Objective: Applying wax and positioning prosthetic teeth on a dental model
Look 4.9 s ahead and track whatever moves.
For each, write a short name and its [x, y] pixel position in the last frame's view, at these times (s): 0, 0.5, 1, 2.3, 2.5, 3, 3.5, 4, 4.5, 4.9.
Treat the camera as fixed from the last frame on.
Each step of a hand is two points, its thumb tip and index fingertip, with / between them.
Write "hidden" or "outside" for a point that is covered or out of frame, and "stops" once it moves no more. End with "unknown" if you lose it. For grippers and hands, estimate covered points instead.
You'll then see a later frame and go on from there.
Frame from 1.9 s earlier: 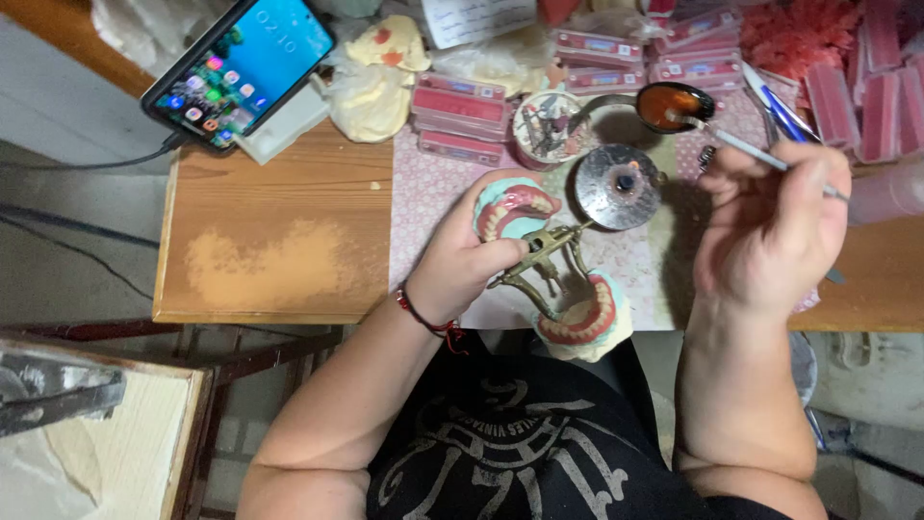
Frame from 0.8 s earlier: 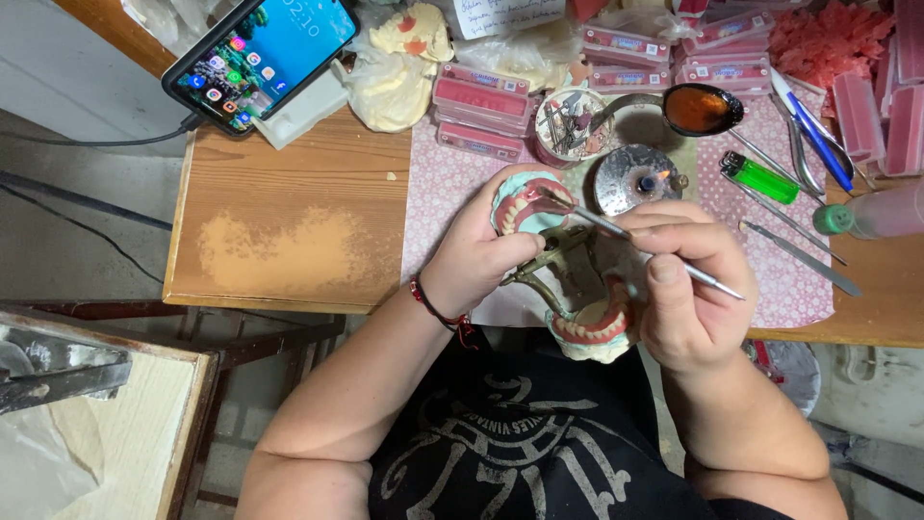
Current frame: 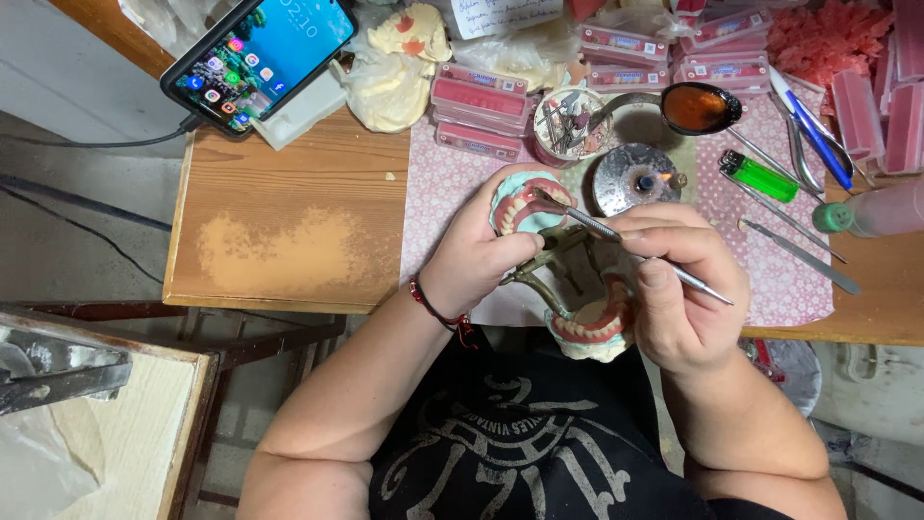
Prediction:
dental models on brass articulator: [562, 260] [564, 260] [565, 262] [543, 250] [542, 251] [538, 248] stops
metal wax spatula: [634, 246] [631, 245] [837, 173] [717, 243] [722, 246] [713, 247] stops
small prosthetic tooth: [388, 176] [388, 176] [388, 176] [388, 176] [388, 176] [388, 176] [388, 176] [453, 218] [551, 282] hidden
left hand: [539, 243]/[552, 180] [537, 243]/[553, 181] [539, 247]/[551, 183] [515, 241]/[566, 178] [524, 240]/[562, 173] [537, 253]/[546, 167] [364, 170]/[379, 166] [376, 175]/[378, 179] [547, 300]/[559, 282] [572, 315]/[569, 292]
right hand: [652, 266]/[627, 243] [654, 265]/[630, 241] [853, 168]/[840, 163] [725, 241]/[729, 229] [722, 241]/[728, 235] [659, 260]/[663, 250] [668, 256]/[678, 242] [672, 256]/[671, 250] [557, 291]/[547, 283] [570, 290]/[549, 292]

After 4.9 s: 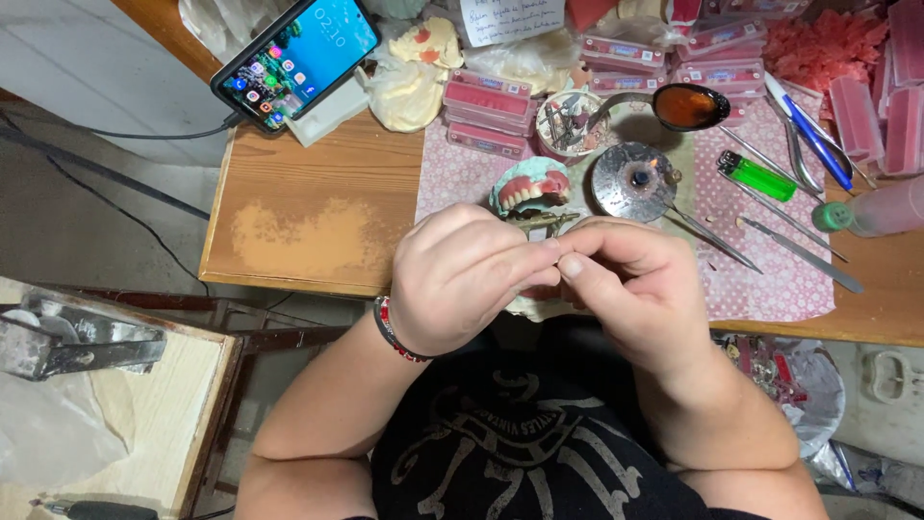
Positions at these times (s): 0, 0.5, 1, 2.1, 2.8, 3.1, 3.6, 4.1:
dental models on brass articulator: [537, 225] [537, 225] [537, 225] [538, 247] stops
left hand: [557, 272]/[554, 250] [564, 279]/[565, 264] [555, 257]/[556, 257] [544, 231]/[576, 178] [539, 241]/[583, 193] [540, 238]/[583, 193] [548, 238]/[582, 194] [540, 235]/[582, 193]
right hand: [560, 257]/[542, 262] [559, 265]/[554, 274] [550, 276]/[558, 268] [544, 239]/[552, 248] [548, 229]/[551, 250] [550, 230]/[553, 248] [552, 225]/[552, 248] [549, 234]/[551, 244]

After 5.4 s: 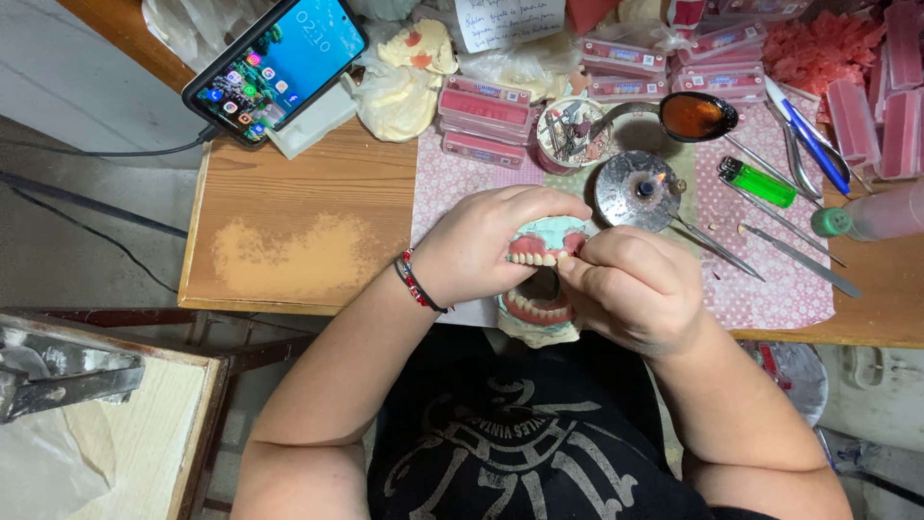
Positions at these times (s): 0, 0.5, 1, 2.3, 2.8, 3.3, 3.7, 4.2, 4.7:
dental models on brass articulator: [543, 276] [543, 277] [541, 268] [524, 247] [529, 256] [532, 271] stops
small prosthetic tooth: [562, 256] [563, 255] [561, 233] [533, 151] [547, 205] [553, 247] [552, 249] [551, 250] hidden
left hand: [545, 258]/[592, 213] [548, 257]/[594, 210] [546, 243]/[581, 189] [540, 192]/[544, 145] [551, 225]/[557, 172] [531, 248]/[580, 198] [535, 248]/[579, 205] [537, 247]/[581, 205] [545, 250]/[582, 207]
right hand: [558, 260]/[567, 273] [560, 251]/[569, 277] [561, 239]/[593, 213] [537, 171]/[546, 144] [544, 219]/[567, 205] [545, 254]/[561, 254] [537, 251]/[552, 259] [543, 248]/[549, 257] [548, 245]/[547, 258]

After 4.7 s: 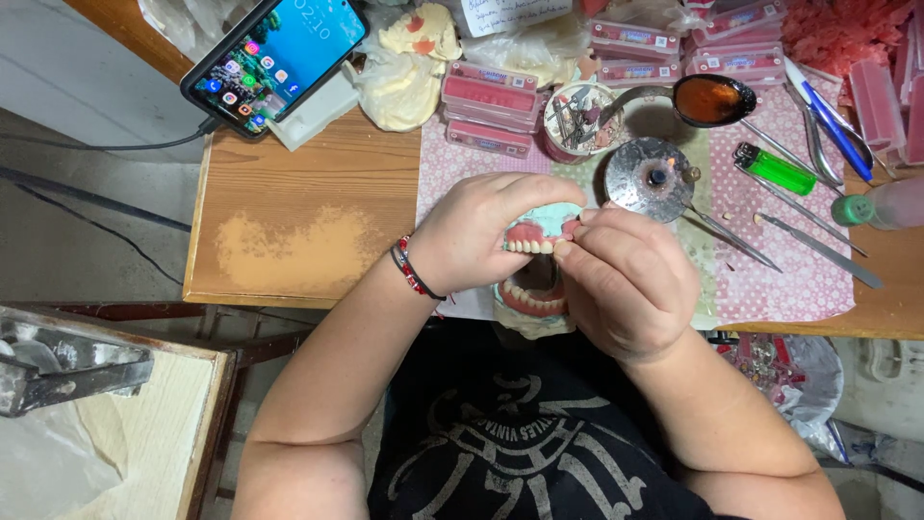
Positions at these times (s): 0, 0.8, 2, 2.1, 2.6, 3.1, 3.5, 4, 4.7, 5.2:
left hand: [551, 241]/[590, 196] [545, 243]/[590, 197] [546, 245]/[589, 207] [550, 245]/[588, 206] [544, 247]/[594, 207] [542, 248]/[592, 209] [543, 245]/[591, 205] [543, 245]/[589, 204] [538, 246]/[586, 204] [530, 246]/[582, 194]
right hand: [554, 236]/[553, 250] [569, 230]/[569, 260] [560, 263]/[565, 269] [558, 265]/[566, 270] [552, 262]/[561, 270] [556, 265]/[561, 272] [556, 253]/[561, 263] [558, 252]/[562, 266] [553, 246]/[561, 265] [552, 260]/[596, 229]

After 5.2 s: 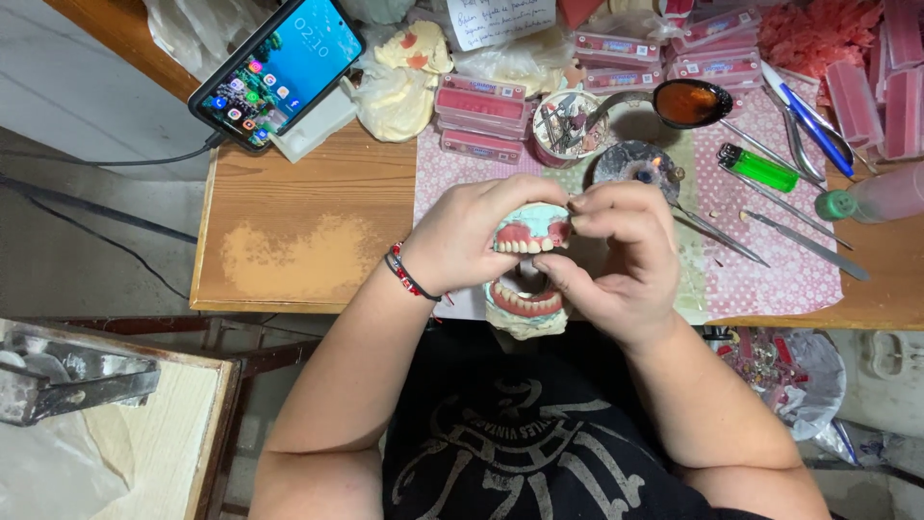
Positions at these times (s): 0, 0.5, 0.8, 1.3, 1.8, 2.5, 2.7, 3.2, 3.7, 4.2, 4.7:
dental models on brass articulator: [528, 267] [524, 239] [522, 232] [516, 230] [516, 229] [522, 235] [522, 235] [525, 237] [528, 243] [533, 255] [531, 262]
small prosthetic tooth: [546, 244] [525, 144] [522, 136] [516, 133] [514, 130] [533, 186] [533, 191] [537, 196] [543, 215] [547, 253] [545, 261]
left hand: [521, 245]/[568, 193] [539, 188]/[530, 135] [534, 179]/[528, 136] [533, 176]/[526, 142] [529, 175]/[522, 136] [544, 201]/[537, 153] [546, 204]/[540, 155] [548, 210]/[542, 157] [510, 214]/[553, 165] [517, 243]/[559, 200] [521, 250]/[560, 212]
right hand: [542, 256]/[581, 225] [533, 187]/[555, 131] [530, 182]/[553, 129] [526, 183]/[544, 134] [532, 182]/[545, 137] [552, 202]/[565, 169] [553, 204]/[568, 174] [559, 208]/[572, 185] [529, 313]/[584, 192] [530, 312]/[575, 215] [524, 312]/[577, 223]

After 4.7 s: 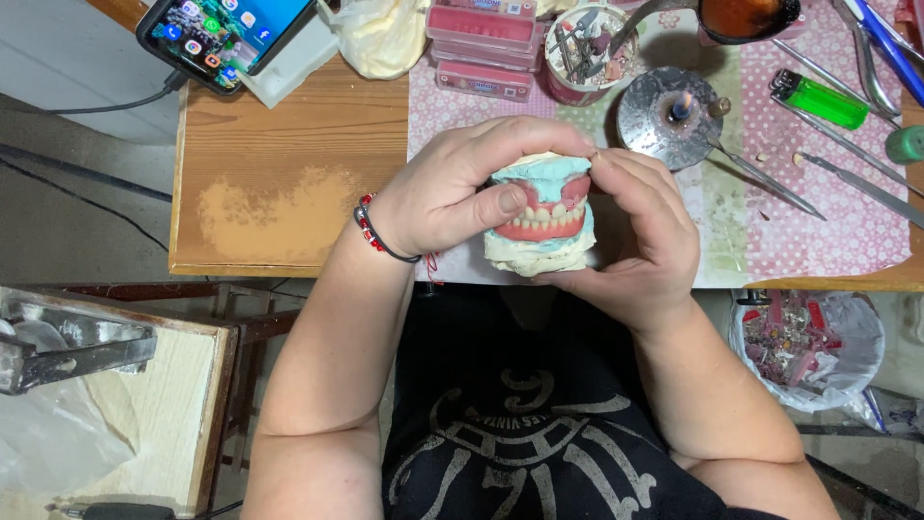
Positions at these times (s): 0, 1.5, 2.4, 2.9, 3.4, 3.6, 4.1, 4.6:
right hand: [532, 275]/[598, 165] [546, 275]/[581, 232] [546, 271]/[561, 229] [543, 275]/[559, 228] [539, 265]/[568, 221] [531, 272]/[580, 234] [534, 274]/[565, 245] [537, 272]/[565, 248]

